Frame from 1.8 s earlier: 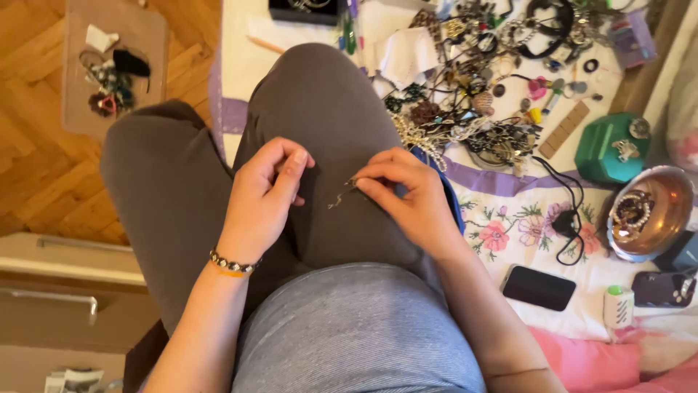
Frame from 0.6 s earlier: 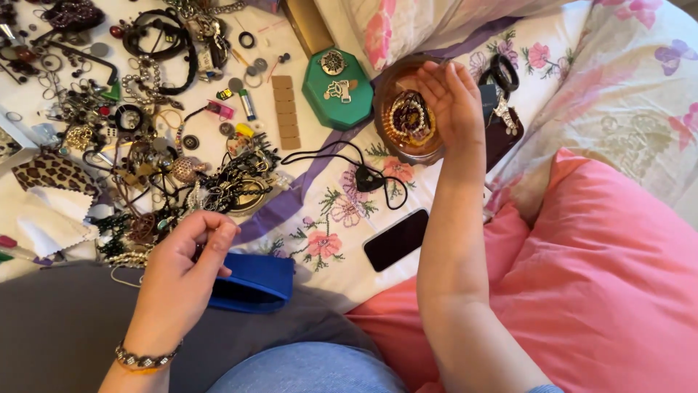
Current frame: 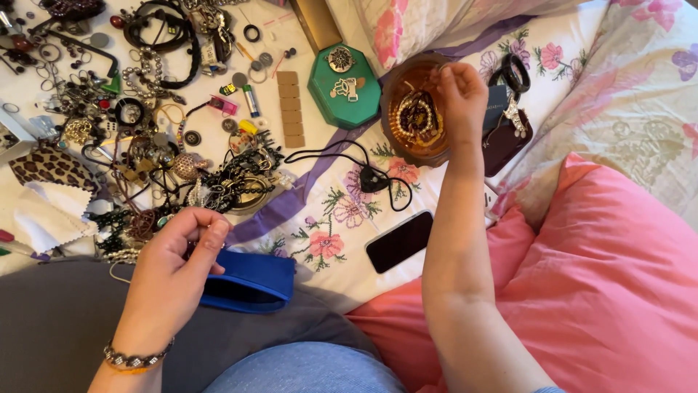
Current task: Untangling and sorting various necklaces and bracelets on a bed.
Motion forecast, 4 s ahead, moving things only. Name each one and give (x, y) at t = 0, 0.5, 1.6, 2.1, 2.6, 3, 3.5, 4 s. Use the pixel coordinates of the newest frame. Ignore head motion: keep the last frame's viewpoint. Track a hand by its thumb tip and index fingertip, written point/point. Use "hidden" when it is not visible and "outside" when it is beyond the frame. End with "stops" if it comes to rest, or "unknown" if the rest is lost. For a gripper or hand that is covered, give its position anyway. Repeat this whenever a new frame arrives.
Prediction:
thin chain with red bead: hidden hidden (144, 319) (177, 304) (163, 294) (142, 327) (88, 321) (77, 310)
round silver ornament: hidden hidden hidden (126, 364) (144, 353) hidden hidden hidden
left hand: (222, 229)/(227, 229) (209, 227)/(214, 230) (114, 332)/(102, 331) (170, 347)/(170, 336) (198, 343)/(160, 286) (60, 339)/(95, 332) outside outside
right hand: (445, 70)/(442, 68) (431, 78)/(435, 70) (149, 304)/(156, 300) (188, 235)/(185, 241) (180, 297)/(179, 299) (179, 323)/(195, 331) (215, 261)/(224, 267) (248, 219)/(238, 223)

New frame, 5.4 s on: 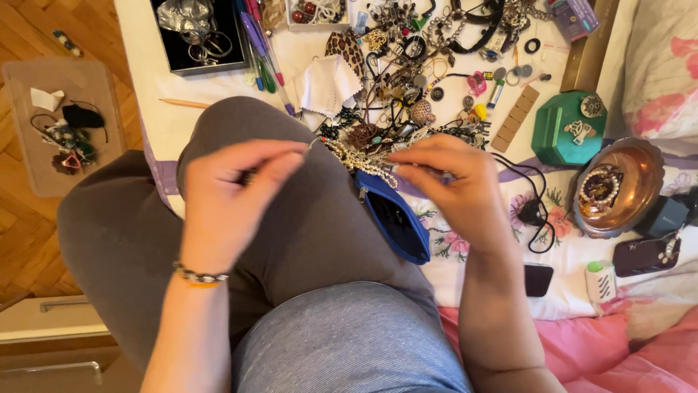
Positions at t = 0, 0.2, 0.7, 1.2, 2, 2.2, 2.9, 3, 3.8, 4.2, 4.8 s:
thin chain with red bead: (322, 140) (379, 168) (544, 186) (659, 201) hidden hidden hidden hidden hidden hidden hidden
tangled black bead and silver necklaces: (410, 136) (410, 136) (410, 136) (410, 136) (410, 136) (410, 136) (430, 121) (435, 120) (384, 132) (414, 145) (420, 151)
round silver ornament: (244, 177) (312, 187) (404, 176) (411, 154) (420, 125) (384, 116) (327, 104) (326, 103) (352, 140) (366, 161) (368, 167)
left hand: (294, 162)/(296, 147) (356, 175)/(361, 156) (454, 184)/(456, 145) (529, 192)/(528, 169) (438, 131)/(445, 117) (398, 120)/(407, 108) (340, 106)/(347, 95) (340, 105)/(346, 94) (347, 113)/(355, 111) (413, 162)/(411, 143) (419, 173)/(417, 139)
right hand: (401, 173)/(396, 155) (375, 180)/(365, 148) (553, 189)/(554, 175) (674, 208)/(678, 202) (588, 166)/(611, 141) (486, 166)/(491, 155) (486, 100)/(492, 96) (505, 93)/(512, 92) (400, 142)/(406, 129) (430, 157)/(435, 142) (483, 145)/(483, 138)

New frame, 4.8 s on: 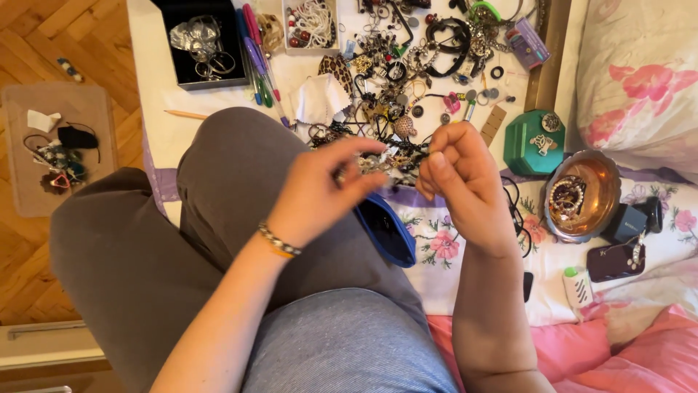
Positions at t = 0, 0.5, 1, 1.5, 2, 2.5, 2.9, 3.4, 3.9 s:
tangled black bead and silver necklaces: (387, 166) (390, 178) (375, 177) (395, 178) (388, 178) (397, 184) stops
round silver ornament: (339, 176) (338, 180) (337, 185) (336, 190) (335, 186) (347, 198) (339, 188) stops
left hand: (383, 180)/(381, 151) (381, 182)/(382, 177) (360, 178)/(354, 179) (380, 186)/(377, 180) (374, 180)/(371, 173) (391, 195)/(386, 184) (384, 190)/(381, 185) (389, 198)/(390, 184) (385, 187)/(381, 182)
right hand: (435, 154)/(435, 149) (402, 198)/(406, 139) (404, 173)/(397, 162) (415, 177)/(409, 168) (408, 183)/(407, 172) (413, 185)/(411, 174) (407, 187)/(404, 179) (413, 187)/(409, 185) (397, 196)/(397, 177)

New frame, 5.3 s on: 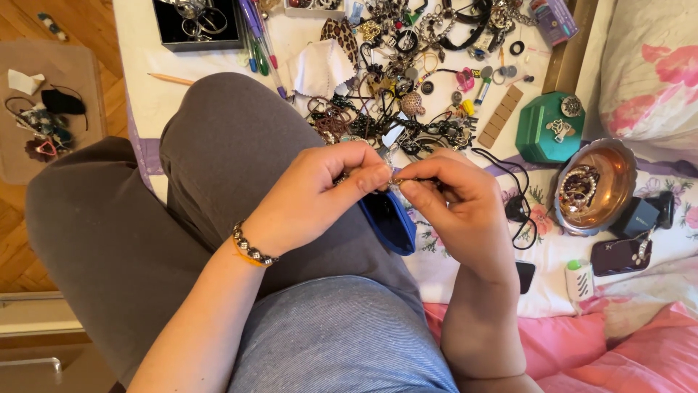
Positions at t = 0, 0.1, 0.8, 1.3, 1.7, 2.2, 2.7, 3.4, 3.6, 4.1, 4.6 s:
tangled black bead and silver necklaces: (394, 181) (398, 183) (403, 178) (401, 177) (404, 179) (398, 179) (396, 175) (382, 165) (401, 159) (417, 169) (415, 168)
round silver ornament: (340, 178) hidden hidden hidden hidden hidden hidden hidden hidden (361, 175) hidden
left hand: (383, 177)/(380, 182) (389, 183)/(378, 189) (388, 182)/(386, 177) (385, 178)/(383, 187) (394, 193)/(380, 196) (392, 192)/(378, 189) (389, 189)/(377, 187) (347, 138)/(356, 126) (342, 134)/(342, 106) (418, 179)/(420, 149) (372, 185)/(374, 175)
right hand: (402, 188)/(401, 178) (403, 189)/(403, 178) (415, 182)/(414, 174) (408, 182)/(418, 168) (413, 181)/(410, 164) (409, 179)/(411, 165) (408, 174)/(407, 160) (454, 158)/(447, 152) (482, 149)/(472, 148) (435, 165)/(431, 155) (497, 154)/(487, 149)

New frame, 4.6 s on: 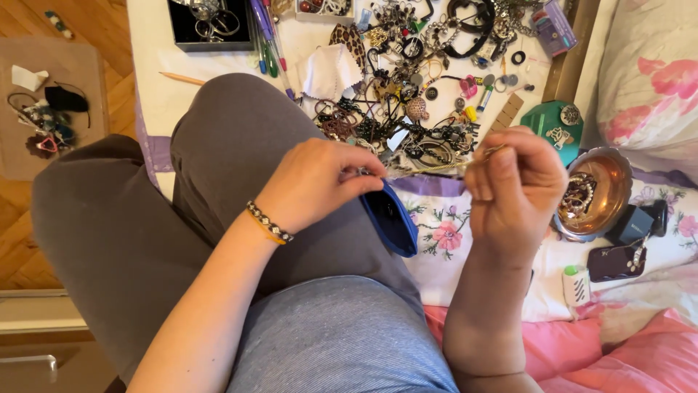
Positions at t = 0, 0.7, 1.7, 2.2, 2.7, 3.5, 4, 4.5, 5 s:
tangled black bead and silver necklaces: (420, 169) (373, 155) (291, 177) (304, 180) (319, 182) (312, 183) (325, 157) (339, 188) (324, 170)
left hand: (377, 185)/(379, 176) (322, 152)/(316, 137) (119, 175)/(119, 191) (273, 193)/(264, 159) (284, 201)/(280, 190) (268, 191)/(259, 183) (231, 187)/(221, 182) (333, 203)/(334, 158) (247, 170)/(250, 162)
right hand: (500, 156)/(490, 152) (422, 176)/(422, 186) (346, 179)/(341, 161) (352, 184)/(343, 175) (373, 171)/(367, 159) (363, 140)/(357, 133) (438, 115)/(434, 109) (396, 185)/(385, 180) (428, 138)/(430, 135)

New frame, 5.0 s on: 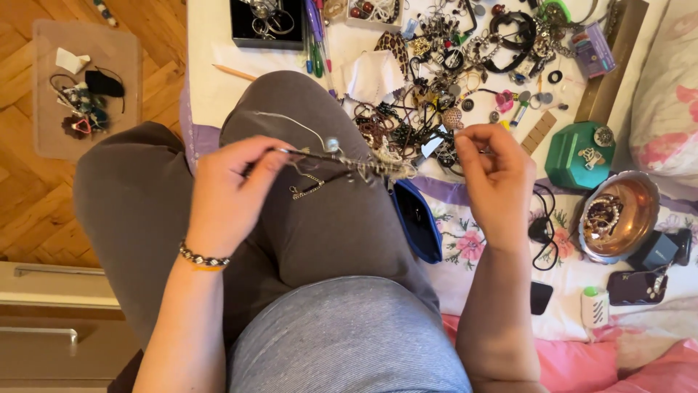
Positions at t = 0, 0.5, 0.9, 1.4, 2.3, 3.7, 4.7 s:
tangled black bead and silver necklaces: (360, 167) (360, 150) (354, 155) (318, 147) (312, 138) (318, 140) (372, 135)
round silver ornament: hidden hidden hidden (204, 174) hidden (310, 187) outside
left hand: (288, 161)/(290, 154) (256, 139)/(255, 145) (257, 147)/(241, 161) (249, 163)/(251, 178) (330, 197)/(321, 162) (268, 158)/(320, 145) (307, 113)/(315, 133)
right hand: (460, 144)/(462, 142) (436, 159)/(455, 169) (435, 158)/(447, 157) (326, 184)/(322, 152) (364, 185)/(365, 186) (321, 199)/(319, 178) outside

